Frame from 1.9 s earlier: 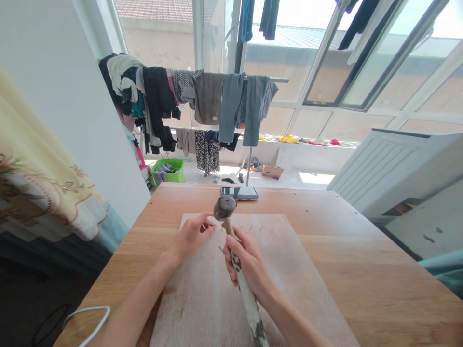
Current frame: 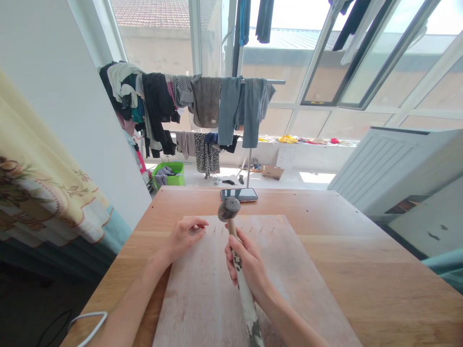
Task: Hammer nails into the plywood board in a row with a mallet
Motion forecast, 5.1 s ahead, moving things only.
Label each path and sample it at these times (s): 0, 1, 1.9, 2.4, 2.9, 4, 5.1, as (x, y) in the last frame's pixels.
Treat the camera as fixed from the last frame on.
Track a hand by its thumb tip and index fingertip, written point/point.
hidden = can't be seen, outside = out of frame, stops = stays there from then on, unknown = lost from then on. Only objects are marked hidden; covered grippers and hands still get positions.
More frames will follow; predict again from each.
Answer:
black rubber mallet with white handle: (238, 262) (225, 267) (274, 281) (297, 288) stops
plywood board: (244, 285) (244, 285) (244, 285) (246, 277) (329, 276) (273, 281) (273, 281)
left hand: (203, 230)/(208, 228) (204, 230)/(206, 229) (206, 230)/(206, 216) (177, 292)/(184, 264) (288, 312)/(292, 271) (225, 239)/(224, 228) (244, 225)/(246, 225)
right hand: (228, 234)/(224, 234) (214, 242)/(208, 238) (263, 262)/(259, 263) unknown

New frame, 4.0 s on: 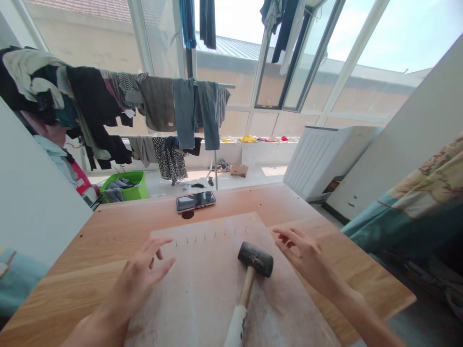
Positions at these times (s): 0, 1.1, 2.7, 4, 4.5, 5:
black rubber mallet with white handle: (245, 292) (245, 292) (245, 292) (258, 303) (268, 301) (279, 299)
left hand: (171, 259)/(172, 246) (196, 237)/(199, 236) outside/(96, 323) (197, 288)/(206, 283) (216, 280)/(227, 276) (222, 265)/(231, 266)
right hand: (276, 242)/(268, 235) (224, 227)/(223, 235) unknown

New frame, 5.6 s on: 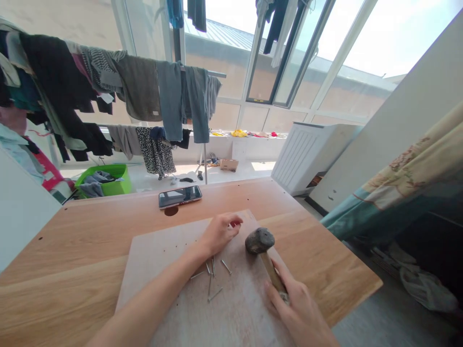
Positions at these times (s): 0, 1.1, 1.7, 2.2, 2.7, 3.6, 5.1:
black rubber mallet with white handle: (276, 280) (281, 265) (265, 271) (273, 282) (270, 279) (265, 274) (265, 287)
steel nail: (226, 267) (226, 267) (226, 267) (231, 264) (229, 227) (228, 228) (226, 232)
left hand: (238, 228)/(244, 227) (238, 230)/(243, 226) (237, 231)/(245, 222) (227, 271)/(228, 272) (229, 227)/(233, 223) (227, 231)/(232, 223) (216, 233)/(219, 233)
right hand: (267, 279)/(264, 260) (267, 244)/(262, 229) (253, 249)/(250, 232) (261, 261)/(258, 244) unknown

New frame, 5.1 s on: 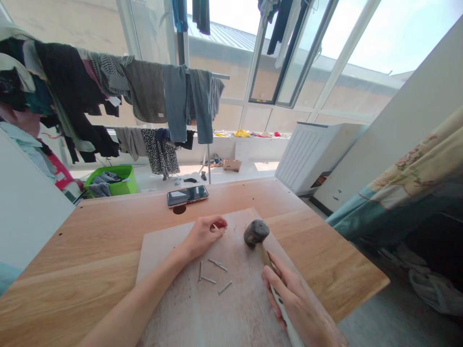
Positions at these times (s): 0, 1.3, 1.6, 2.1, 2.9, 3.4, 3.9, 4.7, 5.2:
black rubber mallet with white handle: (273, 280) (267, 284) (267, 284) (267, 283) (242, 268) (259, 283) (257, 282) (251, 278) (240, 275)
steel nail: (219, 266) (221, 266) (219, 253) (213, 230) (211, 230) (214, 234) stops
steel nail: hidden hidden hidden (217, 282) (217, 282) (217, 282) (219, 263) (204, 233) (203, 233)
left hand: (224, 230)/(226, 230) (211, 267)/(220, 261) (209, 263)/(220, 263) (211, 232)/(214, 233) (212, 234)/(217, 224) (212, 270)/(219, 271) (216, 263)/(225, 260) (202, 237)/(207, 232) (201, 238)/(204, 226)
right hand: (264, 266)/(263, 253) (260, 276)/(254, 260) (258, 275)/(252, 259) (259, 275)/(254, 259) (230, 254)/(223, 239) (250, 277)/(246, 261) (249, 276)/(245, 259) (241, 269)/(237, 250) (230, 268)/(226, 250)

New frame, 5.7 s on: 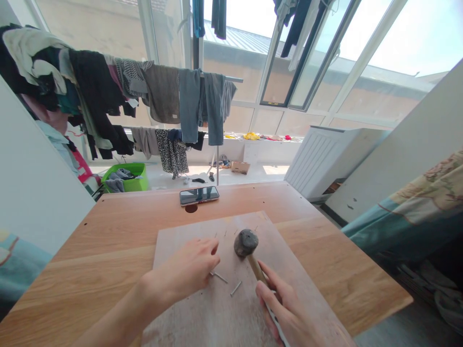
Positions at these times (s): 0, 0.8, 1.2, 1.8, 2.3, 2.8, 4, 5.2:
black rubber mallet with white handle: (263, 285) (263, 286) (252, 278) (256, 279) (262, 284) (261, 285) (236, 275) (269, 281)
steel nail: (213, 267) (205, 235) (206, 236) stops
steel nail: (220, 278) (220, 278) (220, 278) (220, 278) (218, 272) (193, 238) (196, 238) hidden
steel nail: (236, 288) (236, 288) (236, 288) (236, 288) (236, 288) (236, 288) hidden (200, 251)
left hand: (203, 270)/(208, 277) (206, 235)/(206, 236) (205, 238)/(207, 236) (209, 248)/(210, 243) (208, 269)/(209, 277) (188, 243)/(191, 249) (196, 240)/(200, 234) (186, 267)/(197, 273)
right hand: (256, 280)/(251, 263) (255, 279)/(253, 262) (242, 269)/(238, 252) (245, 274)/(241, 256) (254, 282)/(250, 267) (255, 280)/(252, 264) (227, 265)/(222, 246) (260, 274)/(254, 259)

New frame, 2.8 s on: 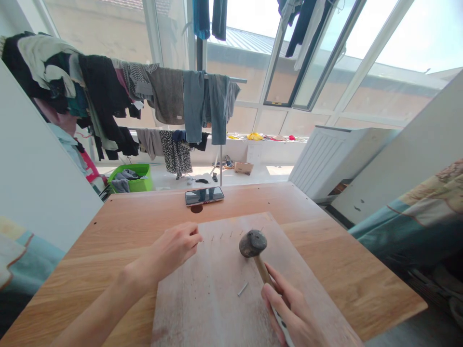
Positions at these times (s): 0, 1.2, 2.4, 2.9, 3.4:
black rubber mallet with white handle: (268, 285) (243, 275) (276, 282) (266, 283) (223, 274)
steel nail: (242, 288) hidden (207, 251) (195, 241) (192, 240)
left hand: (195, 243)/(198, 249) (203, 240)/(207, 234) (194, 266)/(205, 273) (190, 244)/(198, 247) (194, 243)/(195, 240)
right hand: (263, 281)/(258, 265) (235, 265)/(229, 246) (268, 274)/(261, 259) (258, 279)/(252, 262) (214, 262)/(209, 245)

